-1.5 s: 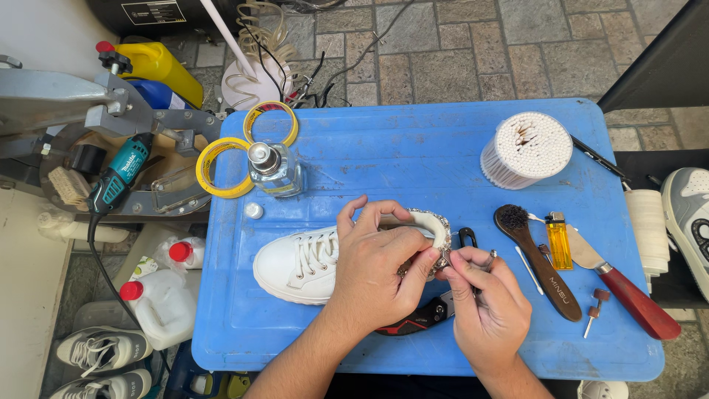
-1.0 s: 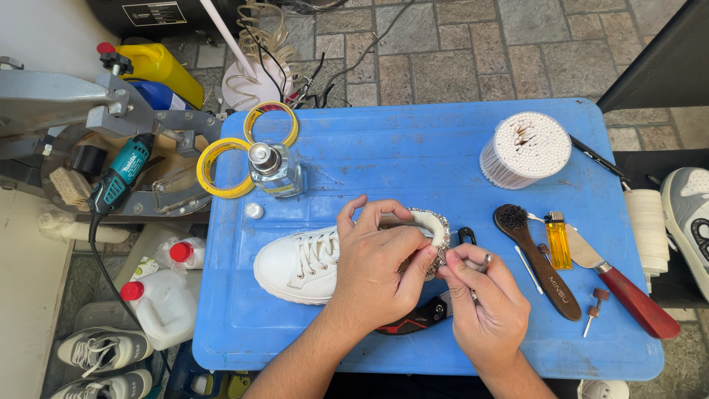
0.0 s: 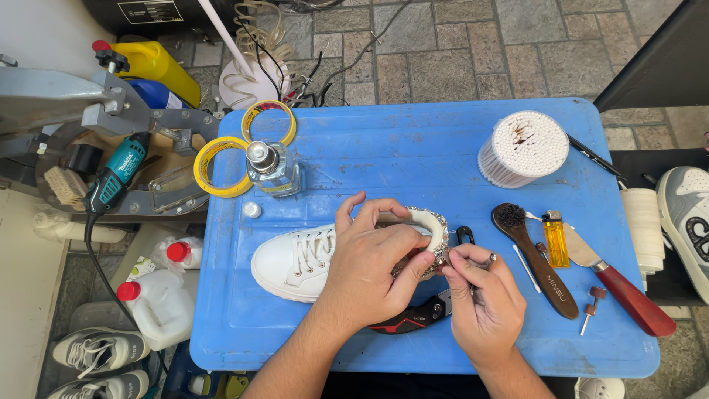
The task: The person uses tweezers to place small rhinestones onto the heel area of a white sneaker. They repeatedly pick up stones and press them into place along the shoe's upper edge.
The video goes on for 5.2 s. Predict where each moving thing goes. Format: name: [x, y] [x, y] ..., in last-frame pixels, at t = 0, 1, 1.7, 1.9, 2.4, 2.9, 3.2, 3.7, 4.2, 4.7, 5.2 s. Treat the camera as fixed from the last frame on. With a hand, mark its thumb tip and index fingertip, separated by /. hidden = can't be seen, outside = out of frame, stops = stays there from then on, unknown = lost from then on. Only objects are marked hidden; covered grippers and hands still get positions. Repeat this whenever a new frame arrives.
metal nail clipper (tweezer-like tool): [482, 273] [485, 270] [475, 263] [475, 274] [466, 280] [465, 280] [466, 280] [484, 266] [485, 260] stops
right hand: [448, 268]/[452, 254] [454, 269]/[456, 255] [461, 278]/[476, 236] [458, 279]/[487, 249] [456, 267]/[475, 253] [449, 266]/[470, 253] [452, 268]/[472, 256] [467, 271]/[501, 252] [480, 265]/[497, 249] stops

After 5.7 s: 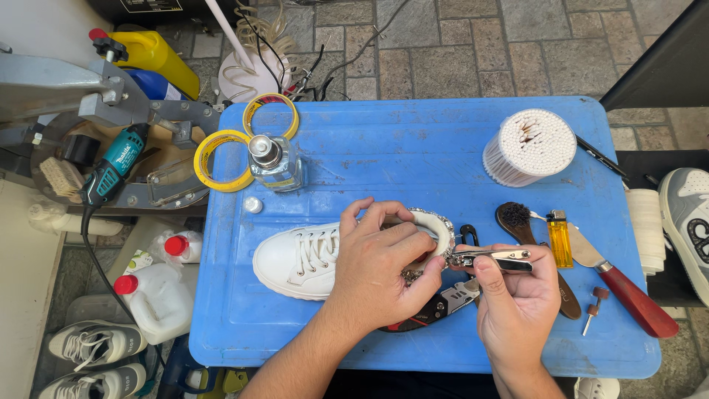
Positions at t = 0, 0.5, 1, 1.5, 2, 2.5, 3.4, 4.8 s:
metal nail clipper (tweezer-like tool): [489, 259] [488, 262] [486, 264] [483, 270] [484, 276] [483, 274] [470, 276] [473, 276]
left hand: [439, 262]/[429, 254] [438, 264]/[428, 255] [437, 265]/[427, 258] [438, 267]/[430, 260] [437, 254]/[428, 243] [440, 247]/[422, 246] [436, 246]/[421, 246] [432, 249]/[431, 240]
right hand: [484, 261]/[503, 253] [481, 264]/[503, 258] [475, 270]/[500, 261] [465, 275]/[497, 266] [463, 282]/[503, 264] [460, 271]/[493, 254] [454, 264]/[480, 265] [456, 264]/[489, 257]

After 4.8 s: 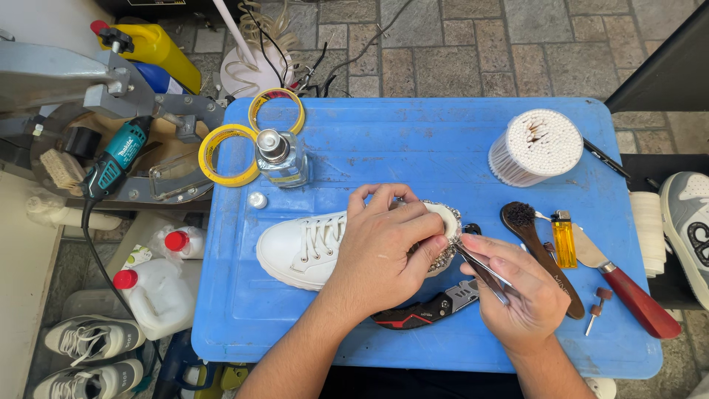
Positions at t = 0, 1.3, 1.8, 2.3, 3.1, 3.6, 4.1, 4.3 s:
left hand: [443, 244]/[442, 234] [443, 265]/[438, 247] [445, 259]/[437, 247] [445, 255]/[437, 245] [453, 257]/[441, 246] stops
right hand: [465, 259]/[500, 252] [462, 265]/[480, 252] [465, 264]/[484, 257] [468, 265]/[494, 254] [481, 271]/[515, 257] [471, 270]/[509, 259] [472, 271]/[507, 256] [471, 271]/[504, 256]

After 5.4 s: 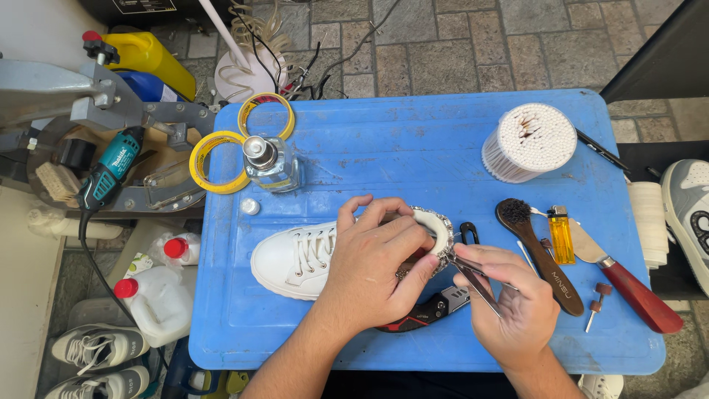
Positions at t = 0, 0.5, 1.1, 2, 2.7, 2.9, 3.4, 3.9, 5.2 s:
white sneaker with rhinestone heel: [345, 254] [346, 254] [346, 256] [353, 245] [357, 218] [355, 215] [354, 216] [355, 218] [356, 226]
metal nail clipper (tweezer-like tool): [476, 282] [466, 291] [462, 292] [479, 252] [479, 250] [477, 248] [477, 248] [479, 251] [479, 254]
left hand: [436, 262]/[426, 251] [434, 266]/[428, 252] [434, 267]/[428, 255] [420, 274]/[417, 225] [394, 229]/[393, 183] [392, 222]/[386, 182] [392, 224]/[388, 185] [395, 228]/[388, 189] [400, 252]/[403, 224]
right hand: [459, 273]/[483, 261] [450, 278]/[489, 277] [444, 277]/[476, 277] [440, 249]/[453, 217] [452, 245]/[454, 226] [446, 246]/[451, 219] [445, 245]/[449, 215] [447, 244]/[447, 221] [444, 247]/[447, 232]

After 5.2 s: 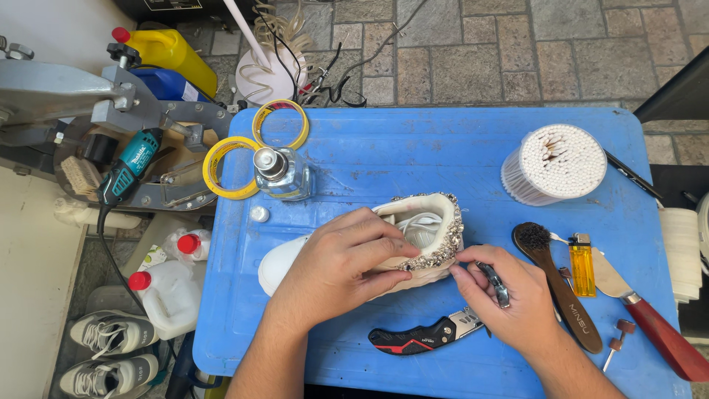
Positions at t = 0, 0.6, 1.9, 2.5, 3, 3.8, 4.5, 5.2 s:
white sneaker with rhinestone heel: [363, 247] [363, 253] [359, 241] [356, 250] [356, 253] [373, 234] [359, 237] [358, 246]
metal nail clipper (tweezer-like tool): [494, 284] [492, 275] [482, 276] [479, 276] [479, 281] [499, 290] [504, 271] [501, 296]
left hand: [407, 282]/[411, 253] [388, 276]/[390, 246] [392, 268]/[391, 215] [398, 281]/[405, 232] [396, 276]/[400, 242] [395, 253]/[402, 217] [407, 247]/[419, 210] [418, 289]/[425, 227]
right hand: [456, 272]/[461, 257] [450, 288]/[463, 238] [442, 284]/[455, 233] [439, 295]/[454, 239] [434, 311]/[455, 252] [452, 288]/[471, 242] [451, 279]/[464, 236] [454, 281]/[453, 263]

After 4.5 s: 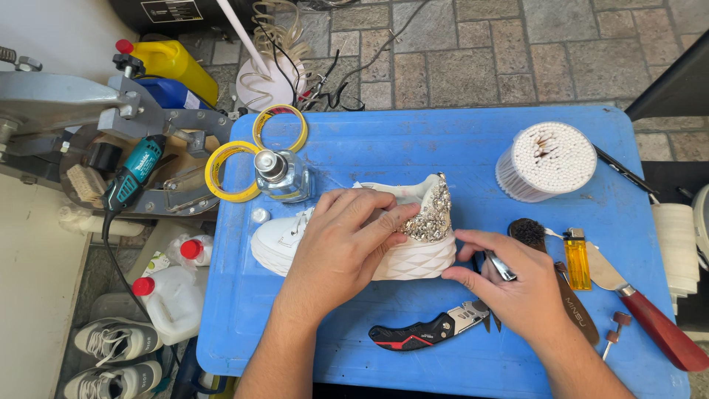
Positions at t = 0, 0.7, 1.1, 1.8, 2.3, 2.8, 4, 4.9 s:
metal nail clipper (tweezer-like tool): [498, 265] [496, 288] [494, 289] [481, 261] [473, 266] [471, 270] [481, 261] [486, 259]
left hand: [405, 242]/[414, 206] [415, 282]/[420, 223] [419, 284]/[422, 223] [423, 268]/[421, 210] [425, 270]/[422, 210] unknown
right hand: [448, 275]/[459, 233] [451, 276]/[449, 258] [452, 279]/[451, 261] [461, 280]/[499, 242] [451, 283]/[489, 246] [448, 276]/[486, 249] [458, 277]/[495, 260] [469, 268]/[498, 247]

